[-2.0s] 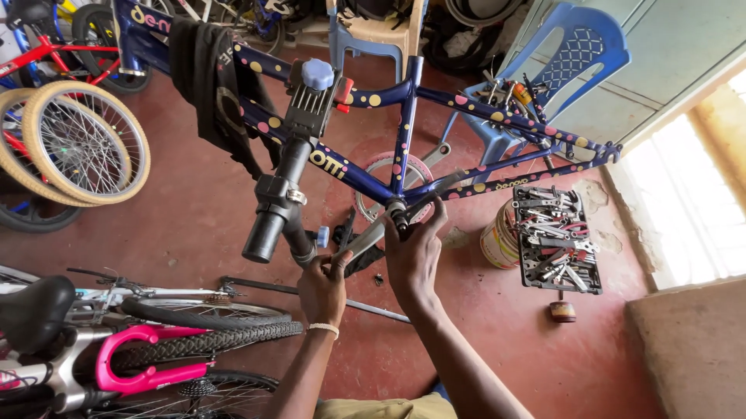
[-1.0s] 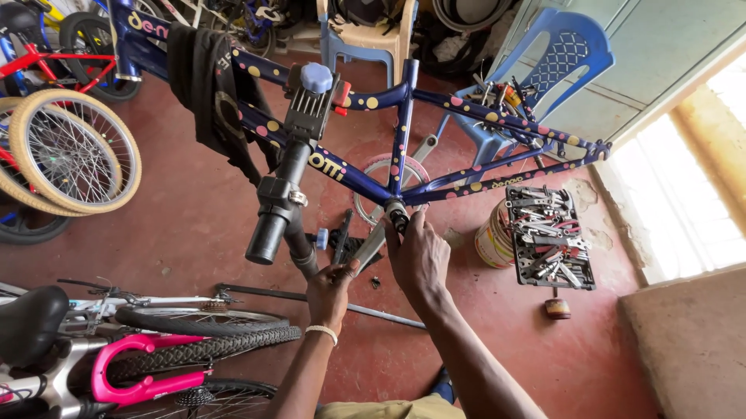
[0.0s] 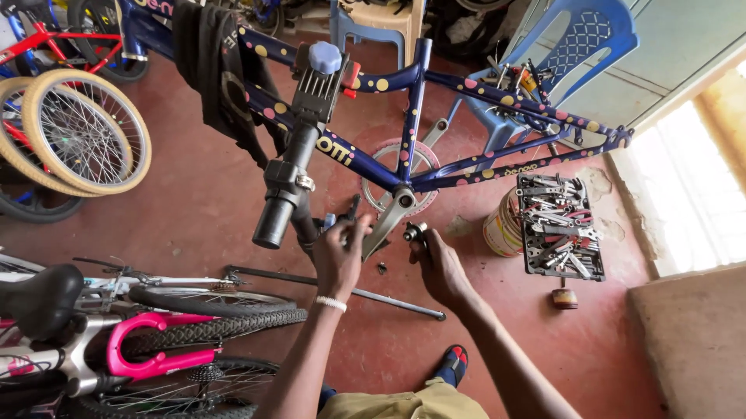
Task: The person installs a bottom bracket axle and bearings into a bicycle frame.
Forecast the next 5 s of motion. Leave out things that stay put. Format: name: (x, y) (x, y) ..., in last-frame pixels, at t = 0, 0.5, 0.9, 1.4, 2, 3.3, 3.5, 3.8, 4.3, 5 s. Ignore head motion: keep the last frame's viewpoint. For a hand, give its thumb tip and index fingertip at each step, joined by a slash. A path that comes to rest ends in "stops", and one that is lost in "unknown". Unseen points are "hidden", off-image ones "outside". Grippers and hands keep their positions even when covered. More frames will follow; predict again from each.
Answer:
ratchet wrench with socket: (420, 239) (420, 211) (421, 202) (418, 194) (421, 202) (414, 216) (409, 214) (414, 216) (410, 216) (411, 197)
silver crank arm: (382, 228) (386, 230) (392, 219) (390, 208) (388, 210) (391, 219) (393, 216) (393, 220) (387, 230) (381, 211)
left hand: (369, 219)/(370, 235) (392, 200)/(379, 234) (405, 226)/(385, 237) (400, 216)/(378, 237) (394, 220)/(375, 240) (398, 212)/(387, 243) (398, 212)/(390, 243) (395, 212)/(388, 242) (392, 212)/(386, 243) (392, 212)/(364, 239)
right hand: (412, 240)/(415, 247) (421, 208)/(417, 208) (423, 200)/(427, 202) (412, 198)/(427, 177) (420, 203)/(440, 185) (405, 217)/(411, 249) (403, 213)/(397, 240) (407, 215)/(412, 207) (408, 225)/(407, 212) (410, 201)/(405, 198)

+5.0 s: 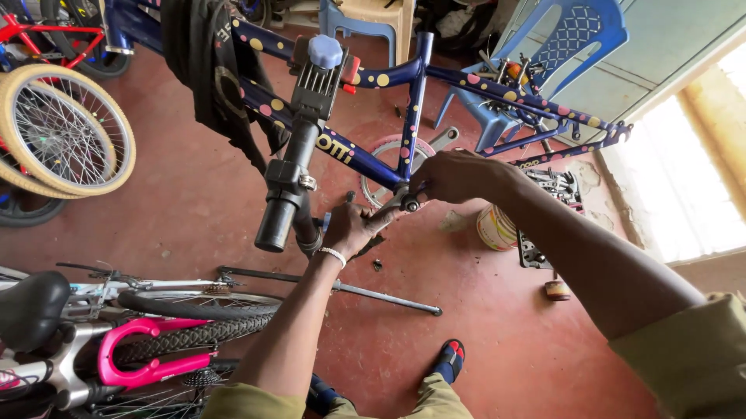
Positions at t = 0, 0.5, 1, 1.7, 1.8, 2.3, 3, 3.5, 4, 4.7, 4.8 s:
ratchet wrench with socket: (417, 197) (417, 202) (419, 205) (417, 218) (417, 213) (408, 215) (418, 200) (424, 195) (428, 191) (428, 195) (430, 201)
left hand: (397, 211)/(369, 239) (392, 211)/(365, 238) (391, 210)/(368, 238) (396, 206)/(383, 235) (397, 206)/(387, 235) (393, 211)/(381, 240) (383, 189)/(358, 211) (395, 210)/(363, 218) (391, 217)/(366, 226) (388, 218)/(363, 223) (394, 219)/(365, 226)
right hand: (416, 200)/(411, 197) (421, 207)/(429, 196) (417, 211)/(435, 196) (412, 217)/(419, 232) (410, 211)/(418, 224) (403, 220)/(402, 224) (417, 203)/(418, 202) (428, 198)/(443, 182) (420, 192)/(442, 181) (433, 176)/(447, 183) (429, 200)/(448, 197)

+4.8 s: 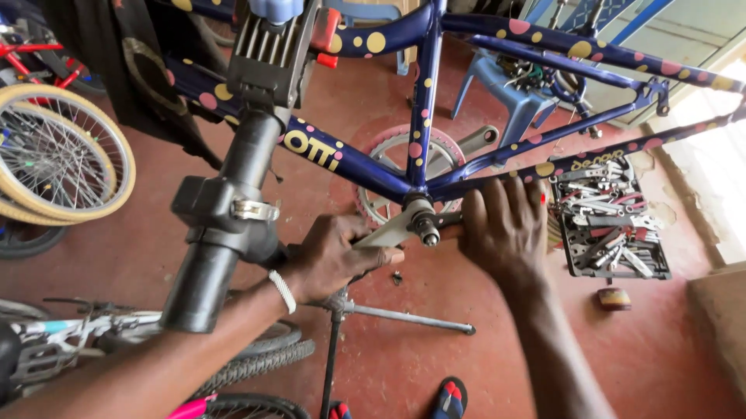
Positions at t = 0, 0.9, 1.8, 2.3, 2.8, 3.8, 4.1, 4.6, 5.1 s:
ratchet wrench with socket: (452, 219) (455, 234) (461, 253) (456, 237) (459, 223) (461, 229) (455, 226) (454, 219) (448, 221)
silver crank arm: (388, 233) (404, 240) (403, 242) (401, 240) (396, 235) (398, 239) (393, 238) (395, 229) (390, 229)
left hand: (402, 250)/(362, 261) (422, 246)/(395, 291) (424, 255)/(386, 292) (420, 257)/(380, 290) (416, 254)/(371, 276) (409, 258)/(370, 285) (404, 255)/(367, 282) (400, 248)/(369, 278) (400, 248)/(354, 280)
right hand: (452, 219)/(478, 211) (435, 238)/(469, 255) (459, 259)/(486, 261) (456, 239)/(480, 225) (455, 229)/(498, 220) (451, 236)/(476, 220) (447, 232)/(476, 214) (445, 226)/(481, 210) (439, 227)/(476, 216)

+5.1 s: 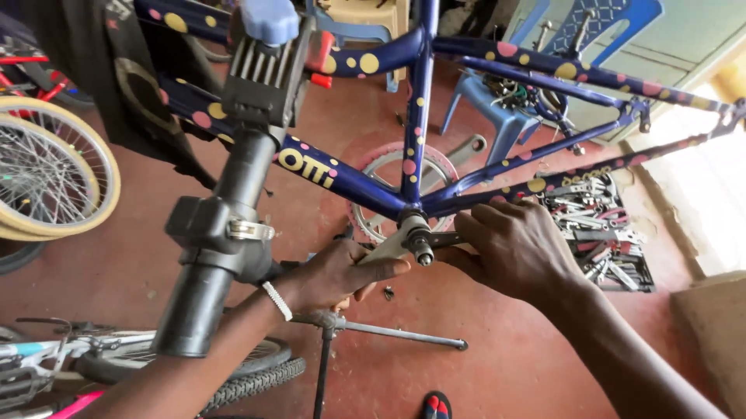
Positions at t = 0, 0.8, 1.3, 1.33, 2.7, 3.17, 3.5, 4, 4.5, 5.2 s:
ratchet wrench with socket: (448, 240) (448, 249) (447, 253) (449, 255) (447, 271) (446, 267) (441, 264) (422, 272) (425, 269) (448, 310)
silver crank arm: (389, 248) (370, 247) (385, 242) (386, 243) (404, 258) (395, 262) (399, 258) (395, 245) (392, 268) (478, 379)
pink-rimmed chainring with crank: (403, 194) (394, 196) (403, 194) (404, 195) (408, 198) (409, 195) (408, 191) (402, 193) (400, 207) (436, 238)
left hand: (400, 267)/(353, 299) (400, 272)/(352, 311) (402, 269)/(355, 311) (402, 270)/(355, 310) (423, 284)/(410, 313) (386, 250)/(393, 300) (372, 237)/(389, 297) (401, 294)/(387, 313) (402, 299)/(389, 323) (320, 297)/(343, 328)
right hand: (439, 246)/(475, 235) (438, 258)/(474, 252) (438, 262)/(477, 264) (438, 263)/(477, 264) (435, 276)/(455, 299) (433, 283)/(441, 296) (439, 301)/(400, 273) (425, 281)/(452, 311) (428, 284)/(445, 314) (454, 326)/(484, 343)

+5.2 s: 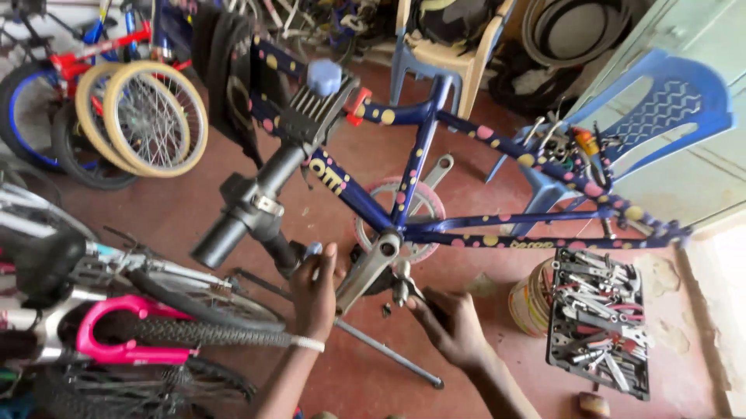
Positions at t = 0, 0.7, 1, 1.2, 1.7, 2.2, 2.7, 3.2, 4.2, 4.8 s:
ratchet wrench with socket: (411, 291) (439, 318) (417, 331) (408, 328) (402, 316) (413, 296) (421, 298) (423, 307) (446, 271) (445, 267)
small round grey dust cap: hidden (381, 294) (392, 307) (387, 306) (380, 294) (383, 285) (380, 271) (392, 282) (419, 249) (418, 248)
left hand: (330, 249)/(338, 280) (366, 273)/(387, 262) (376, 282)/(399, 273) (377, 280)/(401, 273) (367, 263)/(398, 259) (360, 256)/(402, 258) (373, 272)/(389, 264) (386, 271)/(398, 268) (412, 253)/(409, 260) (417, 247)/(419, 271)
right hand: (411, 302)/(428, 324) (406, 317)/(413, 311) (371, 322)/(384, 315) (359, 331)/(374, 319) (372, 312)/(374, 316) (395, 289)/(392, 310) (404, 289)/(399, 279) (391, 303)/(399, 284) (414, 259)/(421, 265) (414, 255)/(426, 258)

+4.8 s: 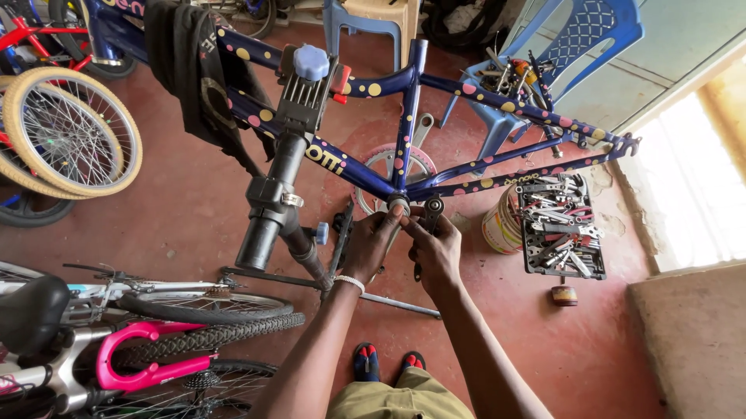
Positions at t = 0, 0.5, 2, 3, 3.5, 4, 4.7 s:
ratchet wrench with socket: (429, 218) (424, 222) (409, 263) (388, 255) (371, 231) (320, 220) (301, 187)
silver crank arm: (389, 230) (390, 219) (380, 243) stops
small round grey dust cap: (399, 208) (398, 206) (382, 213) stops
light blue clamp knob: (311, 62) (311, 62) (311, 62) (311, 62) (311, 62) (311, 62) (261, 64)
left hand: (400, 208)/(403, 229) (408, 205)/(401, 240) (388, 211)/(404, 237) (368, 218)/(405, 238) (367, 203)/(384, 195) (286, 194)/(305, 210) (328, 175)/(329, 198)
right hand: (400, 215)/(410, 215) (410, 213)/(411, 227) (396, 262)/(393, 256) (387, 283)/(376, 257) (384, 217)/(380, 197) (307, 54)/(332, 66) (251, 89)/(278, 71)

